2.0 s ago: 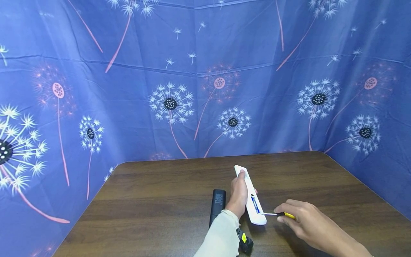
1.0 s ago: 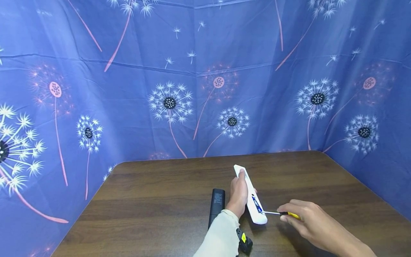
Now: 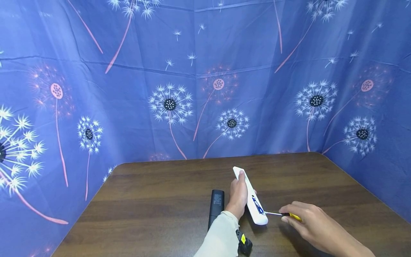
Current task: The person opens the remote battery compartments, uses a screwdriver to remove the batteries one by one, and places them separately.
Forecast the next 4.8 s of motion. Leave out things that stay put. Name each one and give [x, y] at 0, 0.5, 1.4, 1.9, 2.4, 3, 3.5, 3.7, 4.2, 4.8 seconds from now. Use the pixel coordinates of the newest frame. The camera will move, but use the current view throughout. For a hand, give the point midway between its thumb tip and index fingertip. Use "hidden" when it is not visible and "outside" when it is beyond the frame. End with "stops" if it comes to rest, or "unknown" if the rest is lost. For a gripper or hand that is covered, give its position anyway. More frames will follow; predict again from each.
yellow-handled screwdriver: [292, 216] [294, 215] [295, 216] [295, 217] [295, 217] [288, 219] [290, 216] [292, 216] [284, 208] [281, 208]
blue and white battery: [258, 206] [260, 206] [260, 206] [261, 206] [260, 210] [259, 210] [261, 207] [259, 212] [259, 217] [301, 190]
left hand: [250, 177] [249, 178] [250, 178] [250, 178] [251, 178] [252, 178] [251, 177] [253, 178] [257, 181] [256, 180]
right hand: [287, 220] [289, 219] [290, 219] [290, 221] [289, 221] [283, 224] [286, 220] [287, 219] [279, 211] [278, 210]

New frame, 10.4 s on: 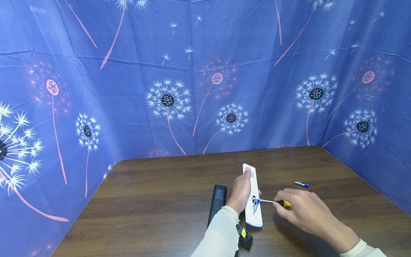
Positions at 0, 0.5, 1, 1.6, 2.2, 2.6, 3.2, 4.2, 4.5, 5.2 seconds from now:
yellow-handled screwdriver: [286, 203] [291, 204] [295, 205] [298, 208] [298, 207] [296, 207] [295, 205] [299, 207] [302, 208] [316, 203]
blue and white battery: [256, 206] [258, 205] [262, 205] [269, 213] [289, 226] stops
left hand: [255, 175] [254, 174] [252, 172] [248, 172] [247, 170] [247, 170] [248, 169] [250, 170] stops
right hand: [281, 207] [285, 207] [289, 208] [291, 211] [290, 211] [288, 210] [288, 207] [291, 208] [295, 209] [308, 204]

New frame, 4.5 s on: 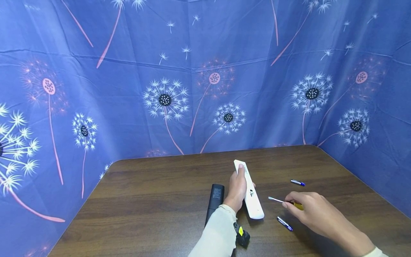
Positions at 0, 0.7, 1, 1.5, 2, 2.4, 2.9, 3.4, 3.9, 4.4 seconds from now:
yellow-handled screwdriver: [297, 206] [311, 200] [318, 197] [333, 194] [339, 196] [339, 196] [339, 200] [338, 205] [346, 216] [344, 217]
right hand: [290, 207] [303, 202] [310, 196] [325, 193] [333, 193] [335, 194] [337, 199] [335, 204] [337, 209] [333, 207]

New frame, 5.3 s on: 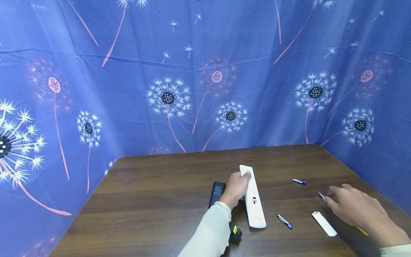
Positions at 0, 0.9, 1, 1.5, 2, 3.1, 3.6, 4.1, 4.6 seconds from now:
white remote control: [253, 196] [261, 209] [262, 209] [265, 213] [255, 213] stops
black remote control: [216, 195] [216, 195] [216, 195] [216, 195] [216, 195] [221, 212] [222, 212] [226, 207] [226, 198]
black battery cover: hidden hidden hidden hidden [218, 223] [217, 221] [218, 221] [224, 218] [226, 208]
left hand: [255, 177] [254, 188] [252, 190] [248, 187] [242, 181] [225, 189] [226, 192] [228, 186] [228, 177]
right hand: [333, 200] [287, 215] [286, 217] [285, 221] [275, 226] [245, 244] [241, 240] [241, 231] [239, 217]

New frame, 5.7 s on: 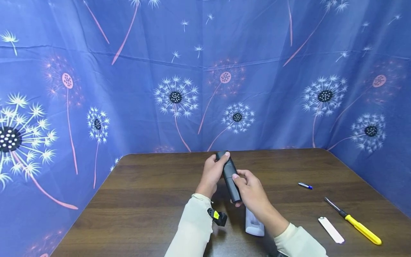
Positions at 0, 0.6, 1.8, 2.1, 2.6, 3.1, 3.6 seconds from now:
black remote control: [230, 177] [225, 175] [222, 172] [222, 173] [222, 172] [220, 173] [220, 175]
black battery cover: [234, 191] [228, 187] [228, 184] [230, 187] [232, 187] [234, 194] [238, 209]
left hand: [232, 156] [229, 151] [223, 152] [221, 152] [221, 153] [219, 153] [217, 153]
right hand: [238, 174] [226, 174] [229, 182] [231, 188] [235, 192] [234, 199] [240, 218]

